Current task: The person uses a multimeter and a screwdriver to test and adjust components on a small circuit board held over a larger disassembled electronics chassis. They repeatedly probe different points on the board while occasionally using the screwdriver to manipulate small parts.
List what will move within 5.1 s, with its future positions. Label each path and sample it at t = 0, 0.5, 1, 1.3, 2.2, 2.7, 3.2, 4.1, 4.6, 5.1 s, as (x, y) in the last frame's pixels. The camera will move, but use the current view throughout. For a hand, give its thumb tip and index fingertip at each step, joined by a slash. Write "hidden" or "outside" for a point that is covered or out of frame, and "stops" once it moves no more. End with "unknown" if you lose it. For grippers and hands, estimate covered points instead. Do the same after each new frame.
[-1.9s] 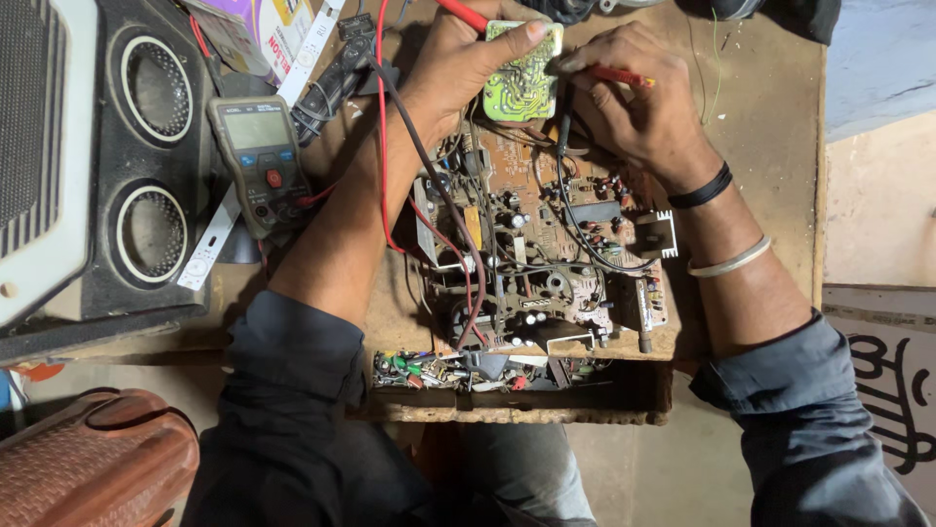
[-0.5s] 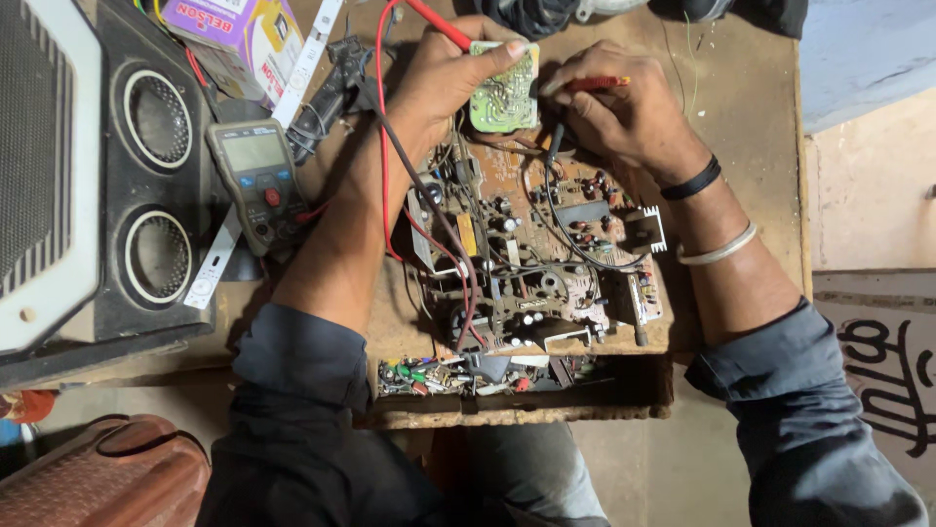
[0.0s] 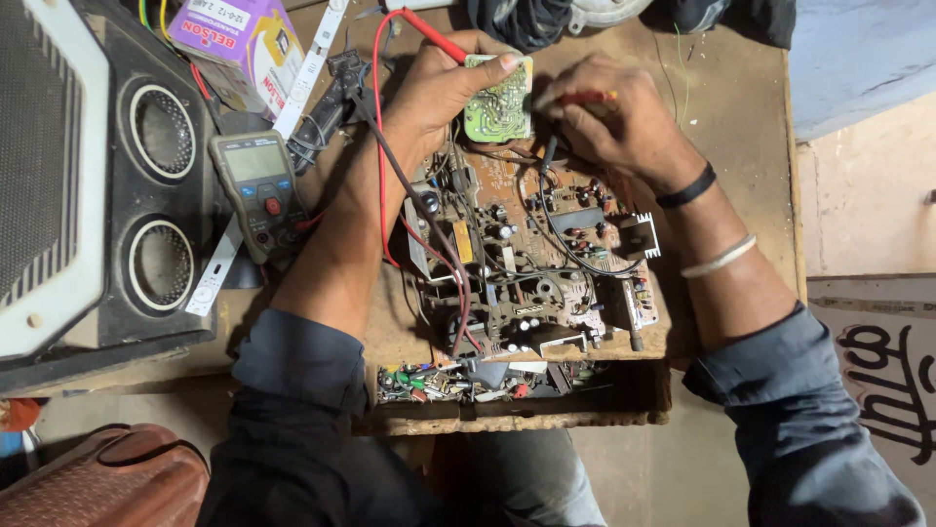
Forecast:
small green circuit board: (497, 100) (498, 103) (497, 100) (497, 101) (493, 109) (490, 108) (483, 114) (484, 124) (485, 123) (484, 116)
red and yellow handled tool: (582, 98) (581, 115) (583, 86) (580, 86) (575, 91) (572, 109) (566, 122) (576, 74) (565, 85) (566, 115)
left hand: (512, 65)/(509, 62) (513, 66)/(510, 63) (515, 68)/(513, 66) (514, 71)/(515, 68) (511, 67)/(510, 70) (506, 65)/(508, 69) (492, 61)/(496, 76) (512, 71)/(502, 90) (508, 62)/(503, 85) (513, 58)/(500, 81)
right hand: (563, 111)/(553, 103) (559, 117)/(549, 110) (562, 115)/(552, 107) (565, 110)/(554, 102) (566, 105)/(549, 93) (559, 112)/(542, 101) (548, 130)/(534, 122) (532, 96)/(539, 86) (530, 108)/(536, 96) (536, 118)/(536, 110)

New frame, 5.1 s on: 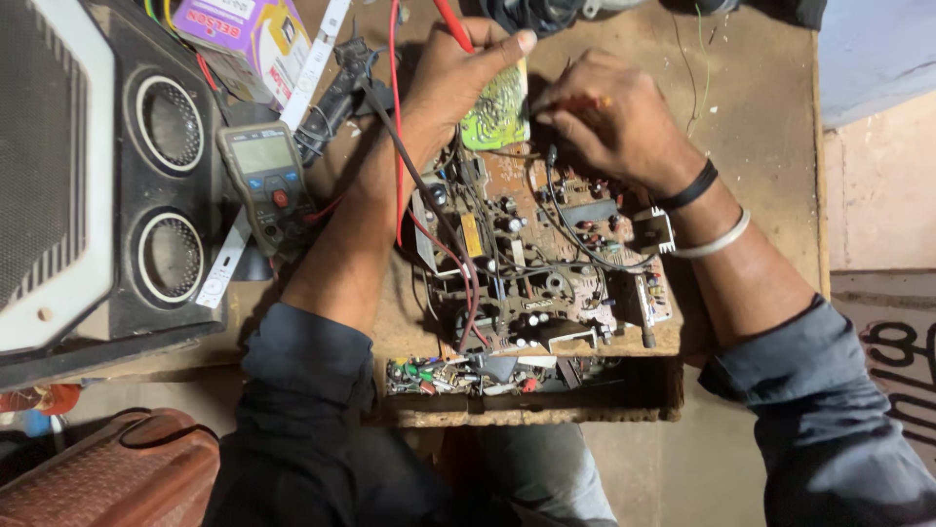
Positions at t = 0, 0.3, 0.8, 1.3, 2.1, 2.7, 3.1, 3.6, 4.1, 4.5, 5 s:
red and yellow handled tool: (581, 104) (576, 105) (575, 99) (573, 91) (575, 78) (577, 56) (574, 70) (569, 70) (567, 78) (571, 68) (576, 75)
left hand: (526, 44)/(512, 69) (527, 47)/(507, 72) (526, 46)/(506, 73) (529, 50)/(506, 76) (532, 54)/(500, 83) (531, 56)/(502, 84) (531, 55)/(497, 84) (529, 58)/(496, 84) (532, 54)/(494, 82) (533, 56)/(501, 84) (532, 55)/(506, 80)
right hand: (550, 108)/(549, 99) (556, 108)/(551, 96) (548, 109)/(548, 99) (549, 112)/(548, 100) (542, 112)/(557, 95) (540, 99)/(553, 78) (537, 110)/(547, 94) stops

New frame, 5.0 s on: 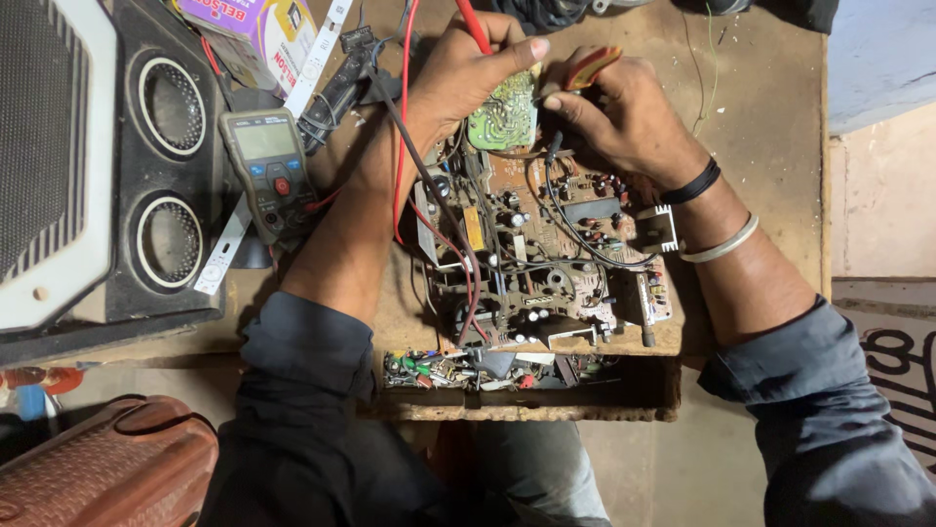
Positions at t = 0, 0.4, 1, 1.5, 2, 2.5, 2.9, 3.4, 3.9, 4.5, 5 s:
red and yellow handled tool: (588, 69) (581, 74) (580, 73) (585, 55) (600, 68) (584, 113) (584, 101) (585, 98) (581, 98) (585, 71) (576, 55)
left hand: (543, 47)/(516, 73) (542, 44)/(510, 72) (535, 36)/(506, 65) (536, 37)/(507, 65) (530, 40)/(491, 58) (533, 39)/(493, 58) (535, 43)/(493, 59) (535, 43)/(494, 59) (533, 45)/(495, 62) (535, 44)/(499, 64) (536, 39)/(507, 58)
right hand: (547, 104)/(562, 90) (543, 106)/(562, 90) (544, 104)/(555, 92) (550, 95)/(562, 79) (575, 84)/(573, 75) (562, 108)/(562, 102) (564, 108)/(559, 97) (565, 108)/(557, 95) (562, 111)/(553, 97) (553, 98)/(563, 88) (548, 94)/(568, 75)

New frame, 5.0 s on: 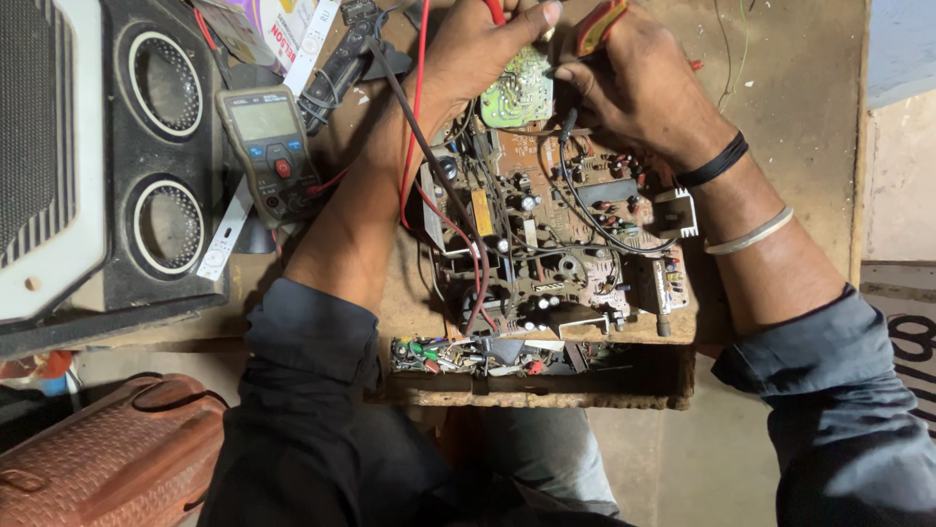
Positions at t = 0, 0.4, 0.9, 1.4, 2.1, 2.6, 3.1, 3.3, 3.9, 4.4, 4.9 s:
red and yellow handled tool: (595, 28) (593, 29) (598, 23) (620, 21) (611, 31) (603, 35) (600, 36) (605, 38) (588, 39) (594, 40) (595, 40)
left hand: (553, 12)/(521, 34) (556, 12)/(522, 34) (558, 18)/(518, 38) (557, 19)/(514, 41) (549, 11)/(534, 14) (551, 13)/(528, 27) (555, 14)/(522, 33) (553, 18)/(517, 36) stops
right hand: (565, 71)/(586, 50) (563, 77)/(588, 55) (568, 74)/(588, 54) (593, 61)/(610, 47) (578, 70)/(596, 55) (568, 76)/(589, 56) (567, 80)/(588, 61) stops

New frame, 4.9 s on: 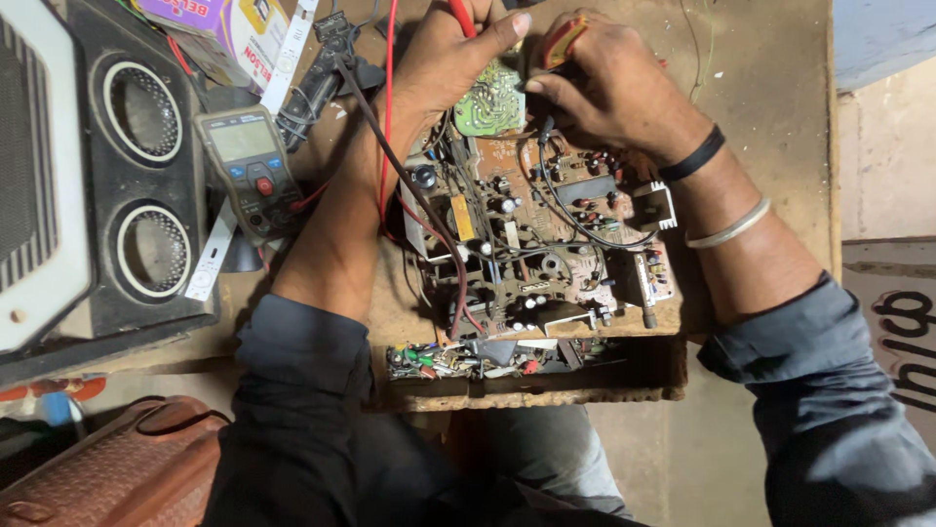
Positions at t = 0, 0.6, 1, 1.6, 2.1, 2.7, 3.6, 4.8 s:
small green circuit board: (490, 98) (489, 97) (494, 97) (491, 98) (490, 103) (495, 99) (500, 97) (536, 101)
red multimeter probe: (462, 18) (463, 20) (470, 22) (467, 22) (464, 22) (472, 21) (475, 27) (503, 1)
red and yellow handled tool: (560, 41) (555, 44) (563, 50) (553, 52) (551, 51) (563, 55) (581, 38) (589, 59)
left hand: (525, 24)/(485, 45) (520, 21)/(491, 41) (522, 20)/(494, 39) (526, 25)/(486, 45) (524, 25)/(484, 45) (531, 24)/(488, 42) (530, 26)/(495, 44) (577, 17)/(555, 43)
right hand: (534, 88)/(552, 64) (532, 88)/(548, 66) (533, 92)/(551, 71) (534, 94)/(553, 76) (532, 94)/(552, 74) (539, 95)/(558, 80) (553, 77)/(566, 59) (586, 109)/(583, 55)

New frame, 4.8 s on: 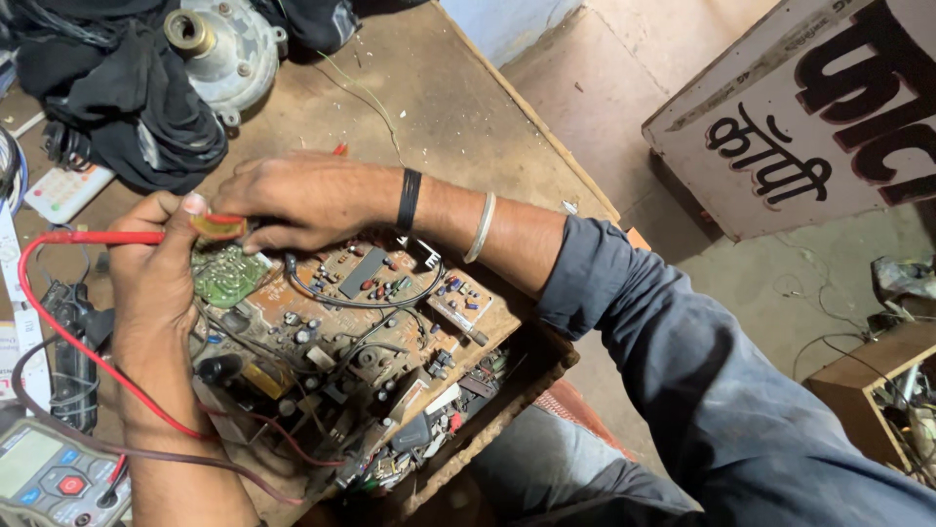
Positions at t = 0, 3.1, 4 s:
small green circuit board: (230, 269) (213, 279) (204, 283)
red multimeter probe: (120, 237) hidden (133, 257)
red and yellow handled tool: (218, 225) hidden (188, 213)
left hand: (195, 198)/(202, 223) (178, 232)/(183, 237) (178, 224)/(180, 243)

